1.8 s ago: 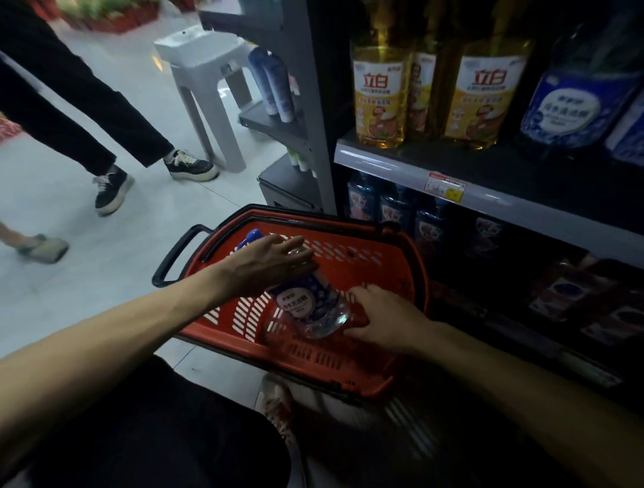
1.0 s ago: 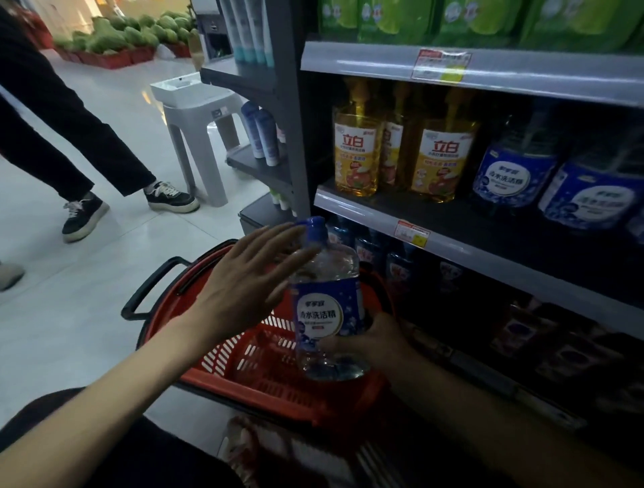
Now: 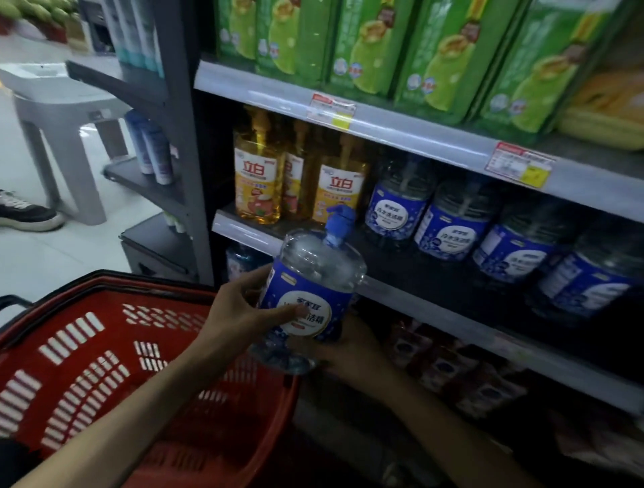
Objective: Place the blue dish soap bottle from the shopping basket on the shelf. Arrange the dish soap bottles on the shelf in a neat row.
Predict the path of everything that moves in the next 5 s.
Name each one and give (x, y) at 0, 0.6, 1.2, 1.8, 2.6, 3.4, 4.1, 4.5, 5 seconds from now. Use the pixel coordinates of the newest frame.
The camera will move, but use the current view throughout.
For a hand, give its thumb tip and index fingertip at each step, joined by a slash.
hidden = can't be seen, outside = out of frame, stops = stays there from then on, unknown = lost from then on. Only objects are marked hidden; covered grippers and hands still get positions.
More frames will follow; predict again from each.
clear dish soap bottle with blue label and pump: (309, 297) (380, 267) (406, 228) (408, 230) (405, 235) stops
red shopping basket: (136, 382) (136, 382) (136, 382) (136, 382) (136, 382) (112, 378) (55, 364) (48, 345) (48, 345)
left hand: (302, 313)/(289, 270) (386, 291)/(368, 237) (405, 250)/(386, 209) (409, 246)/(391, 211) (267, 322)/(266, 278) (100, 410)/(86, 421) (75, 399)/(72, 398) (151, 369)/(147, 322) (230, 281)/(222, 241)
right hand: (293, 342)/(304, 300) (361, 301)/(392, 259) (390, 259)/(423, 230) (394, 255)/(422, 233) (312, 314)/(328, 275) (240, 385)/(260, 346) (144, 400)/(170, 364) (178, 355)/(193, 314) (253, 259)/(272, 237)

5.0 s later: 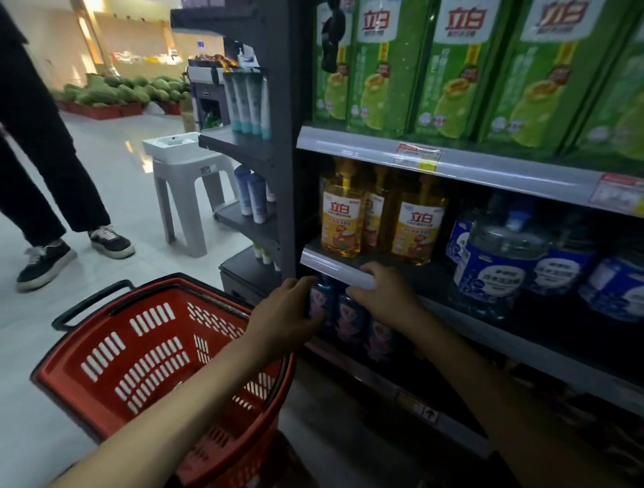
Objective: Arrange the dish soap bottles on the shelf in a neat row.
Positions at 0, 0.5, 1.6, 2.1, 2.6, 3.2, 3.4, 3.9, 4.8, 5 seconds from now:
yellow dish soap pump bottle: (342, 215) (341, 217) (324, 223) (336, 257) (335, 282) (313, 269) stops
left hand: (328, 308)/(319, 273) (347, 240)/(322, 221) (348, 239)/(314, 215) (352, 261)/(319, 240) (338, 274)/(324, 264) (314, 248)/(302, 245) stops
right hand: (347, 289)/(360, 269) (357, 261)/(370, 246) (363, 262)/(373, 228) (331, 293)/(346, 259) (347, 273)/(336, 275) (362, 235)/(371, 236) (369, 232)/(386, 229) (374, 230)/(381, 224) (378, 237)/(380, 232) (374, 235)/(378, 230)

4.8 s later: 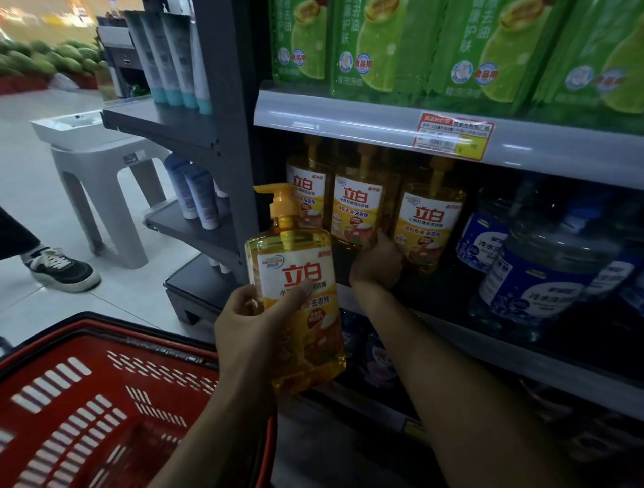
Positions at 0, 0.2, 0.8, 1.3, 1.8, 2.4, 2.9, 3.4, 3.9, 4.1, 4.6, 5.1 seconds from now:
yellow dish soap pump bottle: (297, 305) (295, 304) (309, 312) (314, 313) (315, 313) (309, 313) (290, 314) (279, 301) (260, 292) (259, 290) (262, 296) (274, 300)
yellow dish soap pump bottle: (427, 223) (427, 223) (427, 222) (426, 222) (415, 219) stops
left hand: (306, 291)/(279, 281) (306, 290)/(280, 280) (324, 304)/(293, 285) (326, 305)/(296, 286) (329, 304)/(298, 286) (321, 302)/(291, 284) (302, 301)/(272, 285) (289, 289)/(261, 273) (269, 279)/(243, 270) (270, 276)/(243, 269) (276, 283)/(247, 271) (286, 290)/(256, 275)
right hand: (372, 241)/(373, 233) (367, 239)/(371, 231) (406, 262)/(425, 253) (419, 259)/(435, 256) (405, 253)/(430, 252) (404, 253)/(426, 247) (395, 265)/(408, 249) (347, 262)/(358, 223) (309, 251)/(316, 215) (307, 250)/(319, 215) (344, 250)/(353, 239) (396, 250)/(411, 244)

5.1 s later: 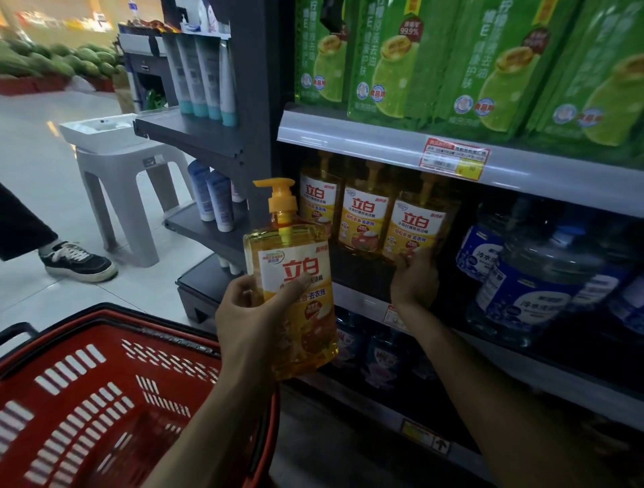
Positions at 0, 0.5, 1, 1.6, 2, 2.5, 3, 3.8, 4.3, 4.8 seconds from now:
yellow dish soap pump bottle: (292, 296) (290, 298) (292, 292) (307, 290) (324, 291) (344, 264) (347, 234) (360, 229) stops
left hand: (304, 287)/(275, 274) (303, 290)/(275, 275) (303, 284)/(277, 272) (330, 283)/(292, 270) (348, 291)/(307, 267) (346, 301)/(328, 260) (342, 263)/(323, 234) (352, 248)/(336, 230) (357, 250)/(339, 228) (355, 250)/(342, 224)
right hand: (399, 257)/(414, 252) (376, 243)/(392, 250) (373, 239)/(377, 250) (360, 281)/(348, 274) (330, 338)/(339, 285) (327, 305)/(347, 268) (340, 261)/(368, 230) (352, 262)/(374, 235) (357, 264)/(372, 254) (356, 262)/(375, 253)

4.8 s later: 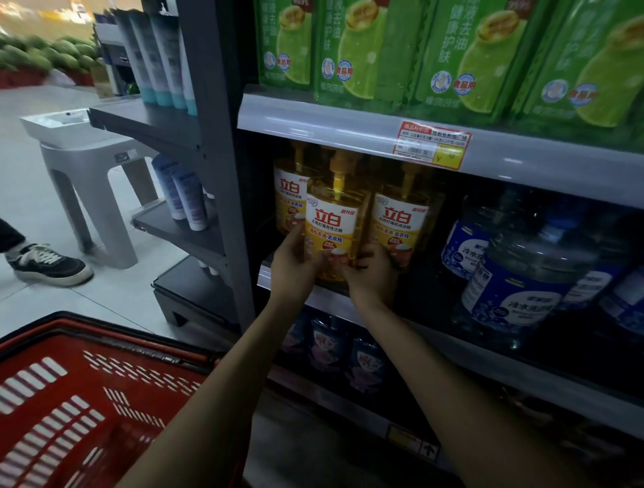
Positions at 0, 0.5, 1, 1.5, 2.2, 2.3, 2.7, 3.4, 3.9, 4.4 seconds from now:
left hand: (331, 250)/(316, 221) (333, 248)/(304, 224) (331, 245)/(304, 223) (332, 247)/(303, 222) (380, 287)/(355, 241) (392, 297)/(365, 245) (493, 393)/(441, 293) (579, 379)/(544, 292) (541, 314)/(497, 261) (542, 295)/(490, 250)
right hand: (335, 262)/(355, 252) (336, 263)/(343, 251) (332, 260)/(351, 240) (336, 260)/(356, 237) (375, 303)/(396, 258) (388, 320)/(411, 265) (496, 377)/(514, 305) (558, 376)/(586, 300) (544, 330)/(570, 284) (520, 322)/(544, 281)

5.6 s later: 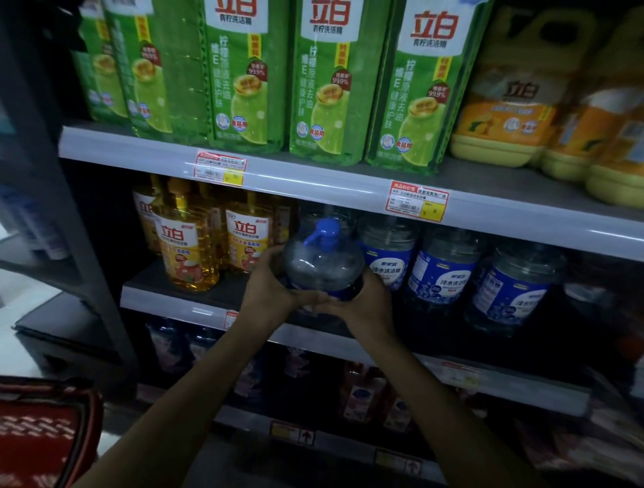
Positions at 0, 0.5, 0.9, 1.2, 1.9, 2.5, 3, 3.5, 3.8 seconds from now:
left hand: (331, 304)/(294, 251) (311, 273)/(294, 246) (309, 279)/(292, 263) (304, 280)/(294, 259) (312, 298)/(295, 287) (390, 296)/(370, 270) (390, 278)/(367, 254) (401, 281)/(371, 257) (396, 299)/(378, 273)
right hand: (306, 306)/(339, 265) (303, 293)/(336, 262) (317, 316)/(339, 290) (314, 315)/(336, 288) (332, 320)/(352, 290) (394, 302)/(406, 273) (389, 311)/(402, 265) (397, 303)/(395, 267) (399, 303)/(396, 271)

